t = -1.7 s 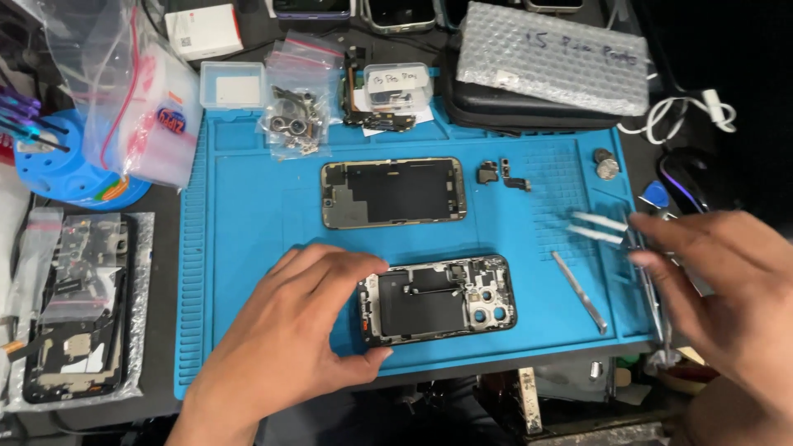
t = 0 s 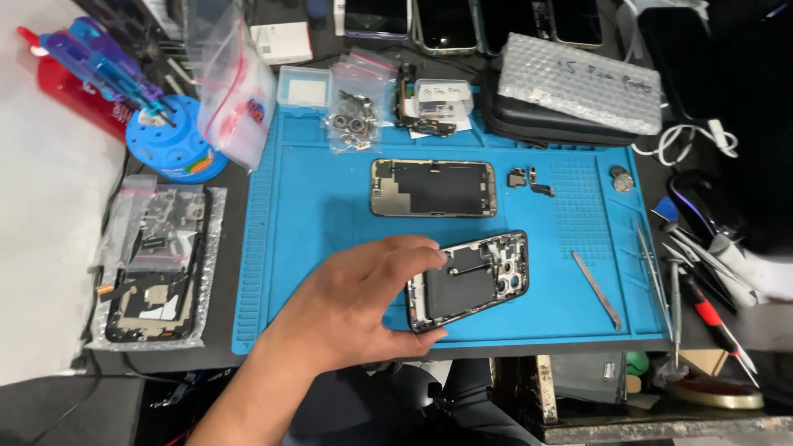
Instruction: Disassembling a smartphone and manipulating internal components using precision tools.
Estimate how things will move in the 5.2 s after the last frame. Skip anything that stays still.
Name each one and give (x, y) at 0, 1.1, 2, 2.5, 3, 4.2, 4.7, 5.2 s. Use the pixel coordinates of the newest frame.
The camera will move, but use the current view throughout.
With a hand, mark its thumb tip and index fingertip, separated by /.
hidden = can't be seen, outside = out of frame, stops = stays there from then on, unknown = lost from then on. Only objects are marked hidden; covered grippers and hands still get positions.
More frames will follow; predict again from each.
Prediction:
plastic squeeze bottle: hidden (429, 408) (427, 403) (427, 399) (675, 381) hidden hidden hidden
flat metal pry tool: (596, 290) (596, 290) (596, 290) (596, 290) (596, 290) (585, 290) (530, 277) (509, 277)
left hand: (442, 331)/(437, 261) (445, 355)/(437, 279) (445, 352)/(432, 270) (443, 349)/(430, 269) (424, 325)/(426, 236) (425, 320)/(435, 248) stops

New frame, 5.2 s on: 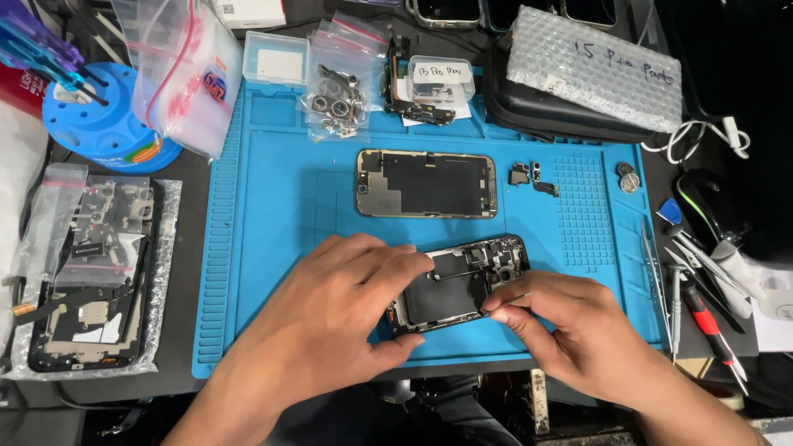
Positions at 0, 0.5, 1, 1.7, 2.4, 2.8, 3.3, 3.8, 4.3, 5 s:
black L-shaped battery: (440, 297) (440, 297) (440, 297) (440, 297) (451, 304) (451, 300) (440, 290) (454, 300) (461, 284) (687, 221)
flat metal pry tool: (515, 299) (533, 349) (539, 368) (525, 377) (510, 387) (515, 378) (471, 374) (489, 386) hidden hidden
left hand: (418, 338)/(425, 266) (420, 340)/(423, 281) (423, 343)/(427, 273) (432, 333)/(419, 271) (427, 347)/(426, 257) (427, 347)/(428, 258) (419, 339)/(418, 243) (433, 339)/(430, 251) (422, 344)/(426, 246) (414, 345)/(432, 250)
right hand: (498, 317)/(489, 312) (510, 345)/(502, 337) (506, 348)/(509, 342) (534, 339)/(509, 314) (473, 316)/(482, 321) (479, 318)/(475, 304) (443, 311)/(453, 312) (465, 330)/(453, 309) (491, 312)/(489, 291) (700, 232)/(710, 223)

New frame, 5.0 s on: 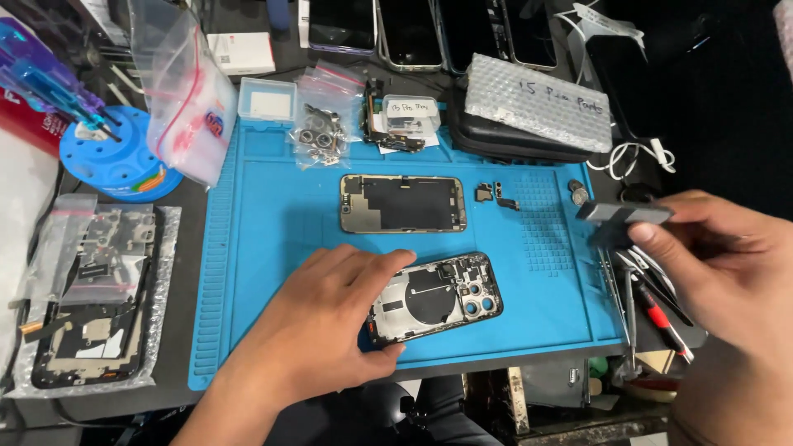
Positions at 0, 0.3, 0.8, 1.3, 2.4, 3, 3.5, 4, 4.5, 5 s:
black L-shaped battery: (622, 223) (569, 261) (546, 251) stops
white wiping cloth: hidden hidden hidden (682, 265) (547, 225) (565, 242) (537, 277) (558, 244) hidden hidden
right hand: (633, 231)/(639, 223) (577, 258)/(564, 242) (681, 259)/(661, 233) (691, 271)/(689, 269) (551, 288)/(545, 243) (589, 302)/(562, 254) (580, 302)/(563, 291) (574, 271)/(569, 253) (635, 229)/(646, 246) (558, 273)/(550, 228)

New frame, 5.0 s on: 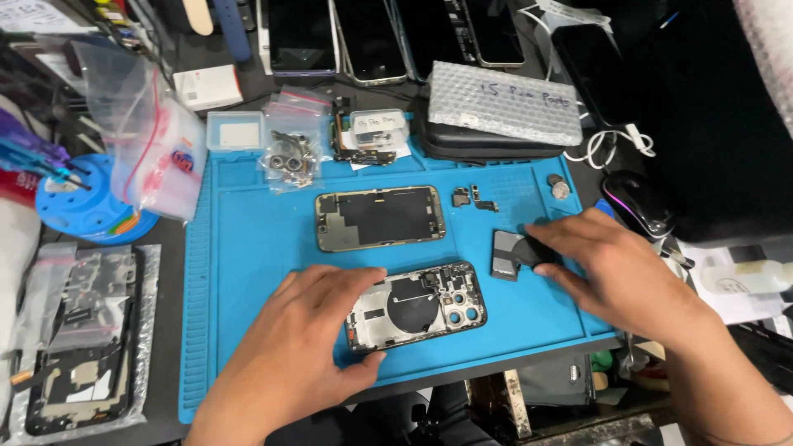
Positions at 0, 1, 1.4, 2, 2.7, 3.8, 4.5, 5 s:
open phone housing: (415, 307) (412, 306) (416, 307) (414, 309) (410, 308) (378, 313) (381, 317) (411, 303)
black L-shaped battery: (520, 253) (574, 303) (543, 296) (550, 292) (538, 283) stops
white wiping cloth: hidden hidden hidden hidden (659, 270) (377, 322) (374, 327) (669, 254)
left hand: (378, 355)/(382, 273) (373, 351)/(380, 275) (381, 355)/(380, 274) (380, 353)/(385, 283) (375, 356)/(379, 276) (371, 348)/(378, 280) (379, 358)/(368, 241) (377, 359)/(364, 232)
right hand: (539, 273)/(528, 227) (610, 307)/(613, 311) (572, 313)/(578, 310) (575, 334)/(562, 296) (682, 302)/(686, 278) (387, 334)/(379, 337) (369, 314)/(362, 312) (697, 259)/(676, 242)

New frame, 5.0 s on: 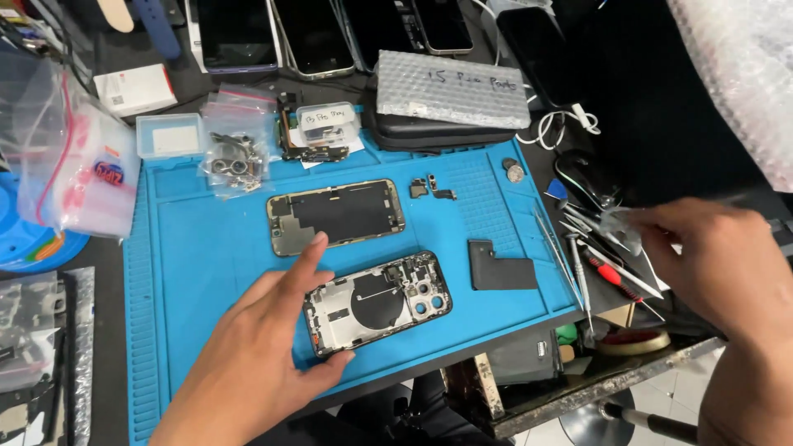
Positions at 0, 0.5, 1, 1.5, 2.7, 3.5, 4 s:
silver tweezers: (548, 240) (548, 240) hidden hidden hidden (566, 252) (570, 257)
silver tweezers: (565, 269) (565, 269) (550, 234) (482, 302) (425, 381) (409, 372) (418, 369)
left hand: (347, 362)/(321, 235) (341, 365)/(314, 237) (347, 364)/(326, 244) (351, 364)/(325, 251) (442, 406)/(431, 353) (404, 370)/(405, 356) (413, 372)/(411, 352)
right hand: (644, 231)/(624, 216) (646, 281)/(641, 274) (559, 260)/(559, 236) (524, 319)/(498, 301) (463, 381)/(449, 368) (557, 278)/(551, 267) (575, 286)/(564, 264)

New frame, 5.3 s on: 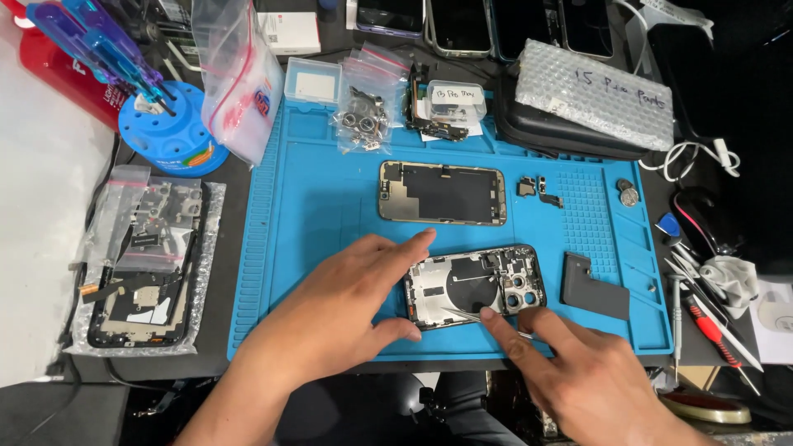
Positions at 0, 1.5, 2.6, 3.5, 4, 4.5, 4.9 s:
left hand: (417, 333)/(431, 230) (414, 337)/(432, 236) (414, 337)/(431, 239) (409, 353)/(431, 240) (418, 347)/(431, 229) (396, 277)/(323, 149) (422, 344)/(429, 230)
right hand: (528, 350)/(488, 309) (491, 343)/(486, 313) (488, 339)/(480, 311) (495, 335)/(479, 304) (490, 346)/(477, 318) (506, 338)/(478, 312) (489, 348)/(474, 317)

